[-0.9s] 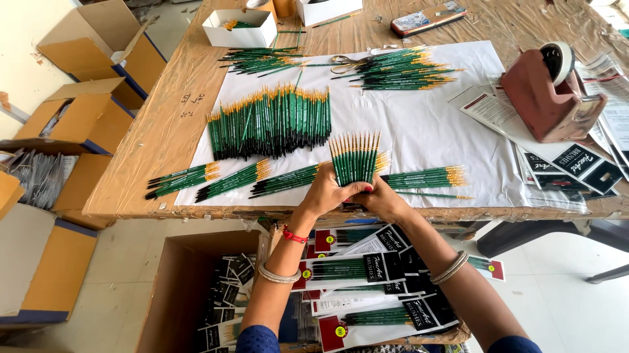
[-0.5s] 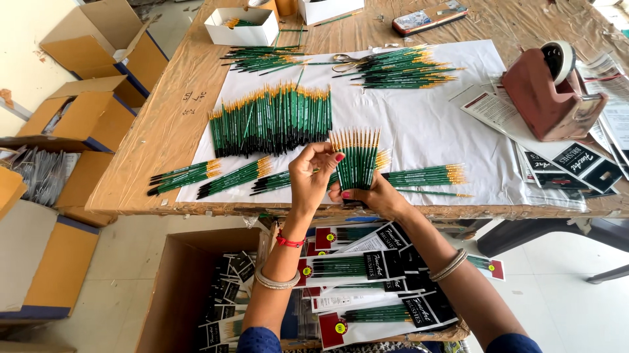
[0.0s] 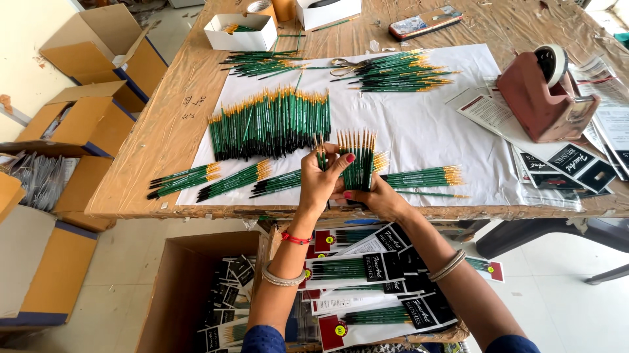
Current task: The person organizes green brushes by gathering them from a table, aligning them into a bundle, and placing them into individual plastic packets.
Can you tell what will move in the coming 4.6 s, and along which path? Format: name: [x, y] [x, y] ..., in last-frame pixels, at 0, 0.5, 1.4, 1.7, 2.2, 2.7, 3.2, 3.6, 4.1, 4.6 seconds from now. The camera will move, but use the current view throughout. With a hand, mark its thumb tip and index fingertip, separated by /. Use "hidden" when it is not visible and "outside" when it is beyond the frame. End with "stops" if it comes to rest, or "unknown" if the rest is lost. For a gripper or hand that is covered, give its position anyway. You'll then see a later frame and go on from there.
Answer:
bundle of green paintbrushes: [322, 160] [325, 156] [339, 160] [321, 167] [442, 149] [468, 151] [455, 152] stops
bunch of green paintbrushes: [358, 167] [359, 167] [368, 171] [385, 175] [561, 143] [566, 146] [560, 149] [551, 156] [346, 103] [335, 107]
left hand: [350, 156]/[346, 155] [352, 154]/[347, 155] [367, 160]/[364, 156] [338, 157]/[341, 173] [450, 159]/[425, 151] [476, 166]/[462, 140] [469, 164]/[467, 130] [433, 198]/[426, 156] [378, 322]/[382, 319] [354, 298]/[356, 293]
right hand: [345, 194]/[335, 187] [347, 196]/[338, 184] [350, 198]/[342, 192] [356, 195]/[343, 178] [541, 154]/[526, 172] [547, 157]/[531, 174] [542, 159]/[522, 176] [534, 161]/[515, 176] [338, 117]/[349, 126] [335, 115]/[343, 117]

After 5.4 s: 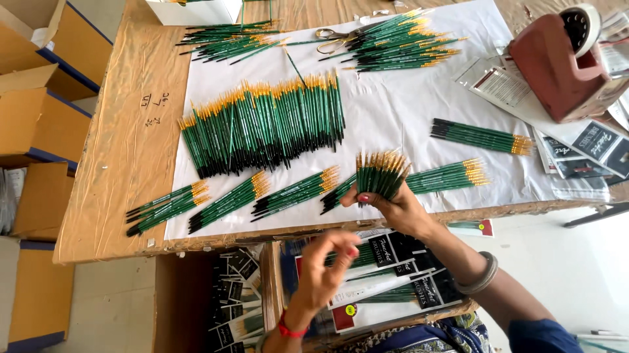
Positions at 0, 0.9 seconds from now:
bunch of green paintbrushes: [379, 180] [370, 172]
left hand: [355, 248]/[357, 242] [388, 198]/[391, 185]

